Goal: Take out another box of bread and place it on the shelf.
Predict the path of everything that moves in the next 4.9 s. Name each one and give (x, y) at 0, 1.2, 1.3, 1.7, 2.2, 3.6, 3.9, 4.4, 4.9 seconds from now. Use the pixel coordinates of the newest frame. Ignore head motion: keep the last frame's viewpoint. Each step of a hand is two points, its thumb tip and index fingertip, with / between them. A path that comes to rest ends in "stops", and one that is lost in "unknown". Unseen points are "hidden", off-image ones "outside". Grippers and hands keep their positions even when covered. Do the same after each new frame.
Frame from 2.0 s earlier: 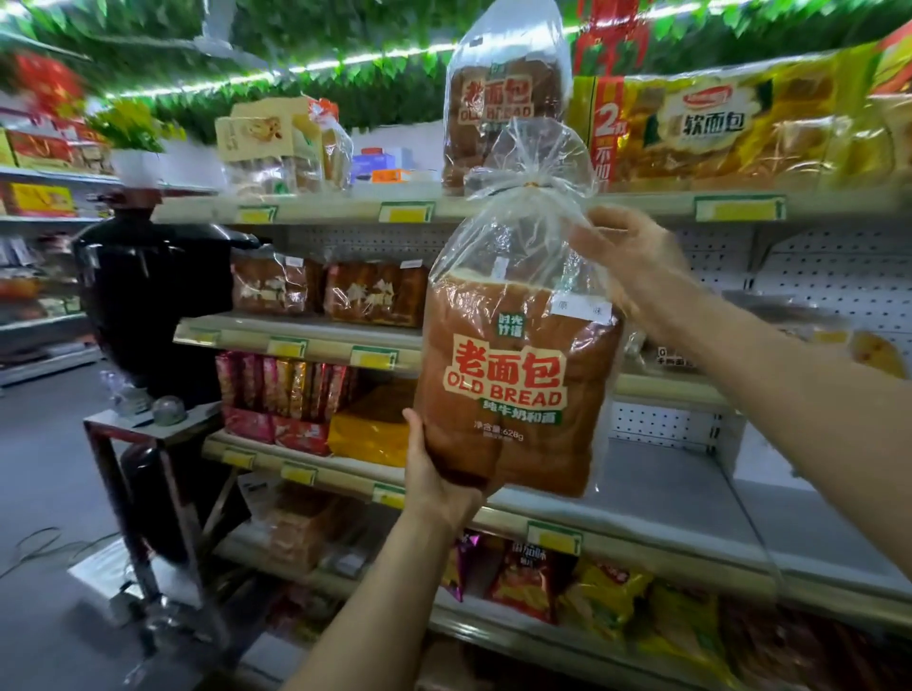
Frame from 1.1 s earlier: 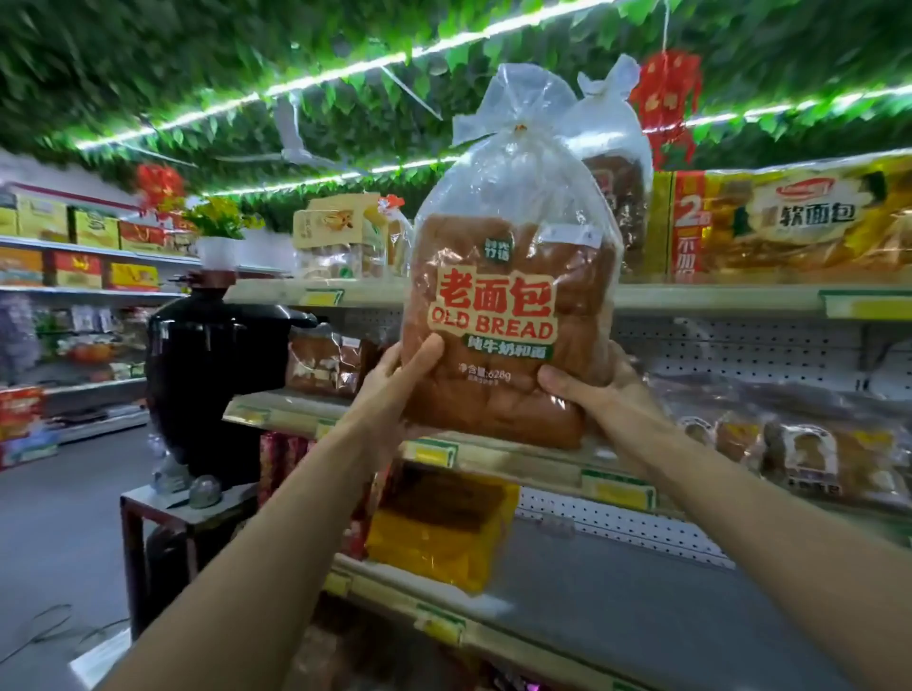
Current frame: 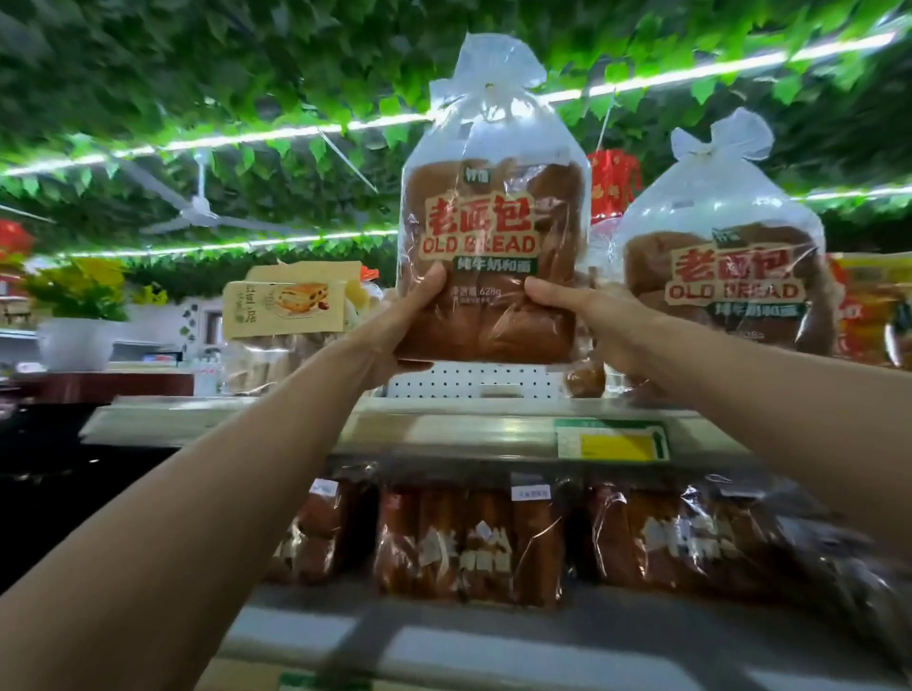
clear bag of Old Bread: (492, 235) (493, 288) stops
left hand: (456, 261)/(444, 286) (446, 310)/(411, 296) (469, 343)/(447, 326) (692, 558)/(710, 565) outside unknown
right hand: (518, 286)/(539, 280) (584, 314)/(602, 298) (610, 339)/(619, 321) (896, 558)/(882, 548) outside unknown

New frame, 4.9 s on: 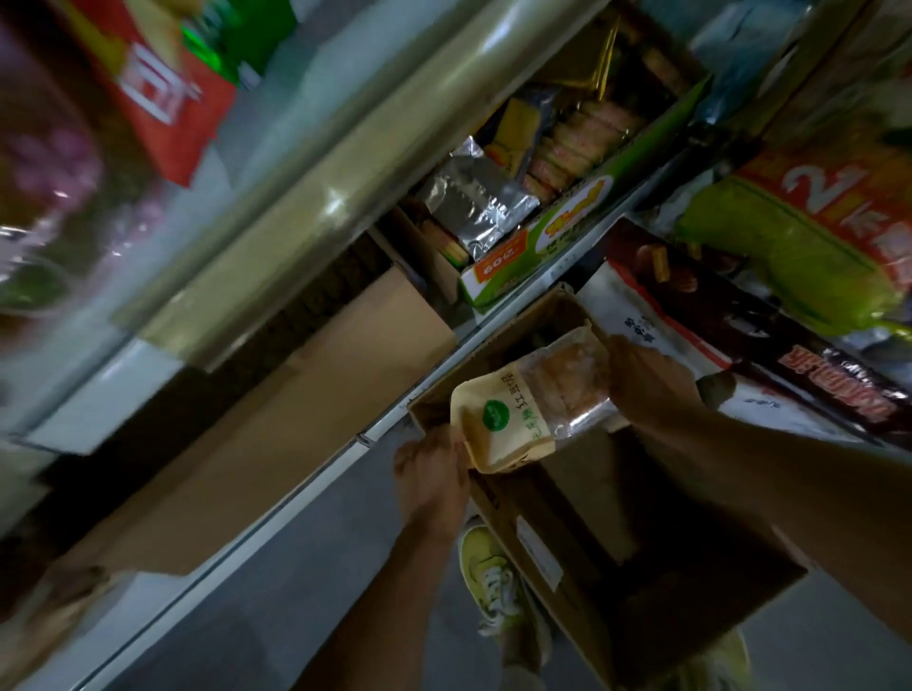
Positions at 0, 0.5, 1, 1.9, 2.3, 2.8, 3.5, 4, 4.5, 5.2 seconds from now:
beige red bean pastry pack: (534, 402) (621, 400) hidden hidden hidden hidden hidden hidden hidden hidden
left hand: (453, 448)/(460, 453) (437, 387)/(464, 365) unknown
right hand: (600, 379)/(603, 353) (795, 319)/(788, 324) unknown

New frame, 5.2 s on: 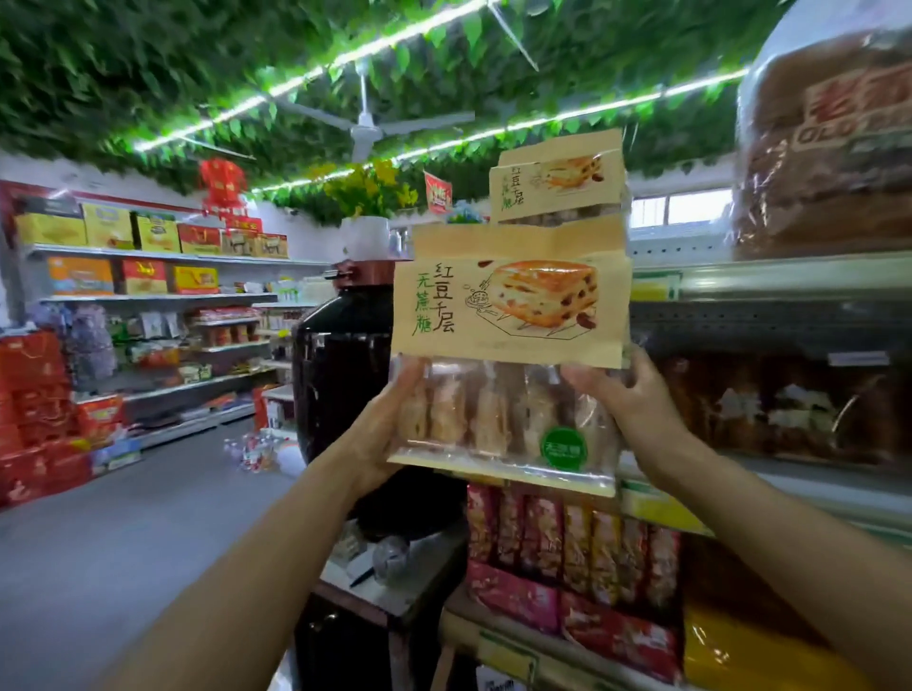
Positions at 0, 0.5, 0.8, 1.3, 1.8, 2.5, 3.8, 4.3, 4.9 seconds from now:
beige red bean pastry pack: (510, 353) (522, 144) (564, 105) (591, 179) (589, 180) (572, 177) stops
left hand: (430, 363)/(460, 375) (432, 173)/(469, 200) (491, 153)/(500, 173) (535, 188)/(535, 197) (534, 189)/(510, 200) (738, 307)/(760, 304) unknown
right hand: (561, 369)/(590, 339) (556, 152)/(600, 141) (596, 119)/(630, 85) (620, 181)/(640, 182) (623, 191)/(683, 168) outside/(901, 304) unknown

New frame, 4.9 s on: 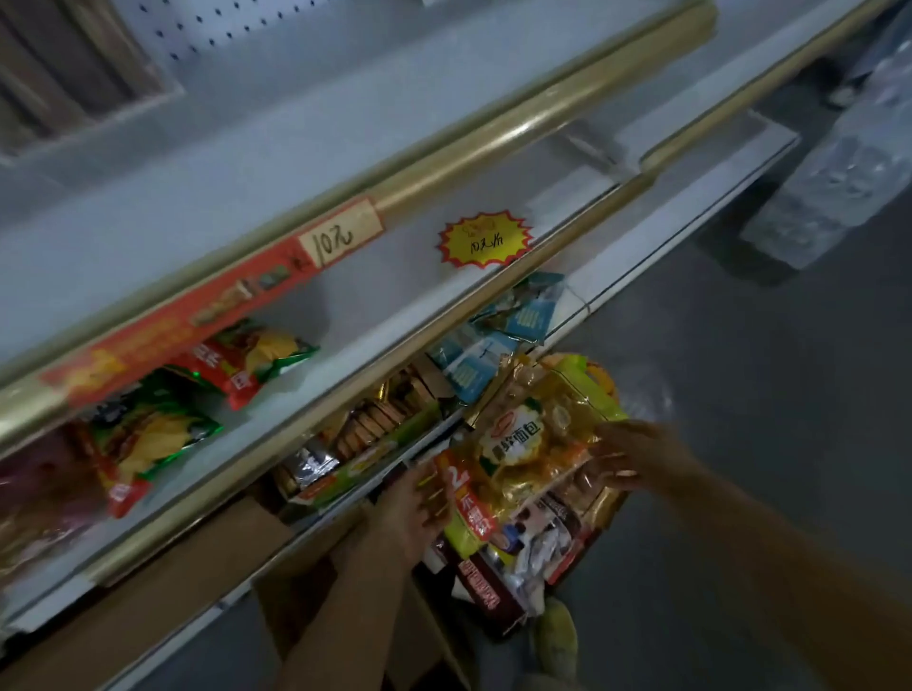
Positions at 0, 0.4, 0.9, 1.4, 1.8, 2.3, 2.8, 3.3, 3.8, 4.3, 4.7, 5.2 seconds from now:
long green-edged soft bread pack: (520, 442) (517, 444) (510, 451) (496, 453) (446, 472) (285, 567) hidden hidden hidden hidden hidden hidden
left hand: (438, 467)/(449, 478) (456, 469)/(446, 496) (462, 474)/(444, 506) (426, 490)/(409, 508) (339, 533)/(329, 525) outside unknown
right hand: (595, 435)/(592, 438) (586, 411)/(612, 406) (558, 420)/(566, 411) (552, 440)/(564, 426) (540, 481)/(568, 438) (475, 667)/(508, 532) unknown

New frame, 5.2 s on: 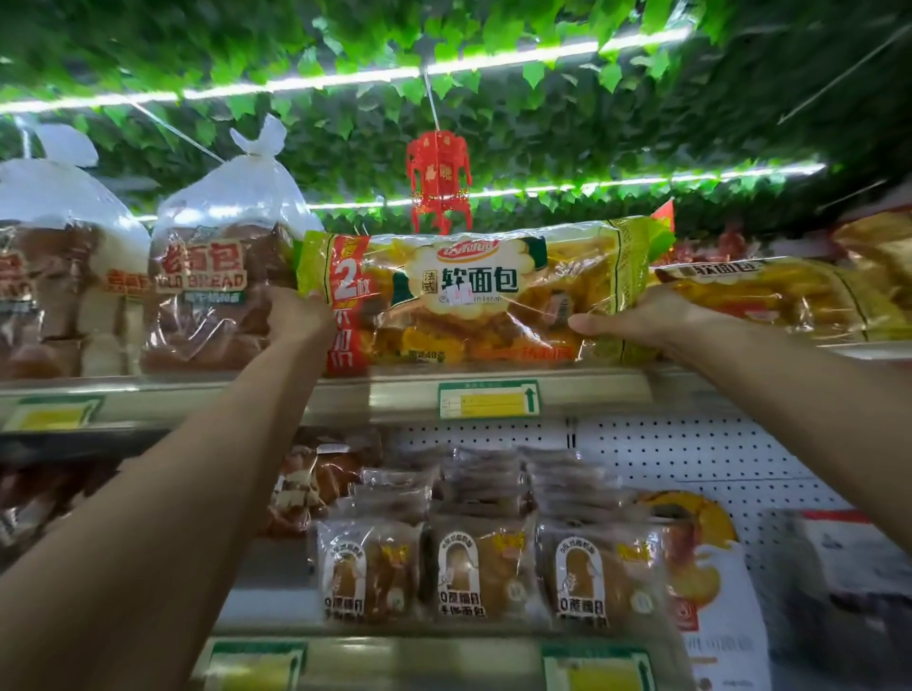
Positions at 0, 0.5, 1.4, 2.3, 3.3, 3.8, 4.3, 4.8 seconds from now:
left hand: (312, 292)/(292, 300) (474, 328)/(465, 298) outside unknown
right hand: (569, 321)/(634, 305) (629, 328)/(659, 297) outside unknown

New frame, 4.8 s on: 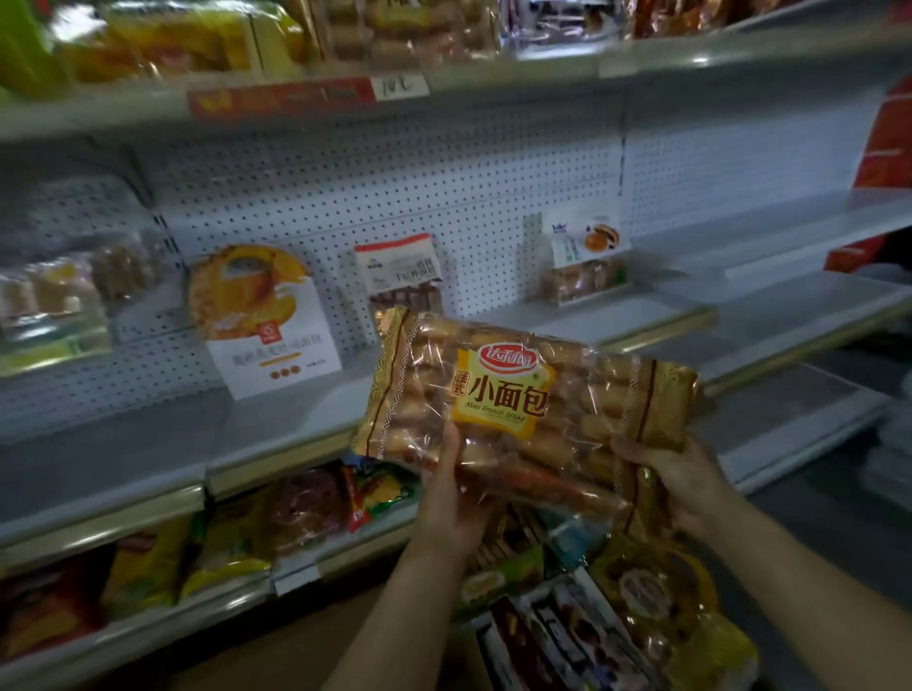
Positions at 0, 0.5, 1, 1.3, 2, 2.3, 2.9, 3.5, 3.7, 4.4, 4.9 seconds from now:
gold mini bread pack: (524, 416) (538, 244) (523, 78) outside outside outside outside (481, 37) hidden hidden hidden
left hand: (459, 424)/(475, 431) (489, 252)/(485, 279) (460, 104)/(459, 137) (416, 20)/(418, 57) (407, 39)/(397, 14) (400, 32)/(386, 19) outside (512, 221)/(523, 220) (548, 306)/(558, 305) (648, 549)/(656, 551) (663, 611)/(666, 616)
right hand: (607, 447)/(613, 421) (628, 250)/(621, 240) (605, 81)/(592, 79) (561, 3)/(562, 2) outside outside (499, 1)/outside (572, 182)/(565, 180) (592, 283)/(587, 290) (712, 556)/(722, 555) (718, 635)/(734, 645)

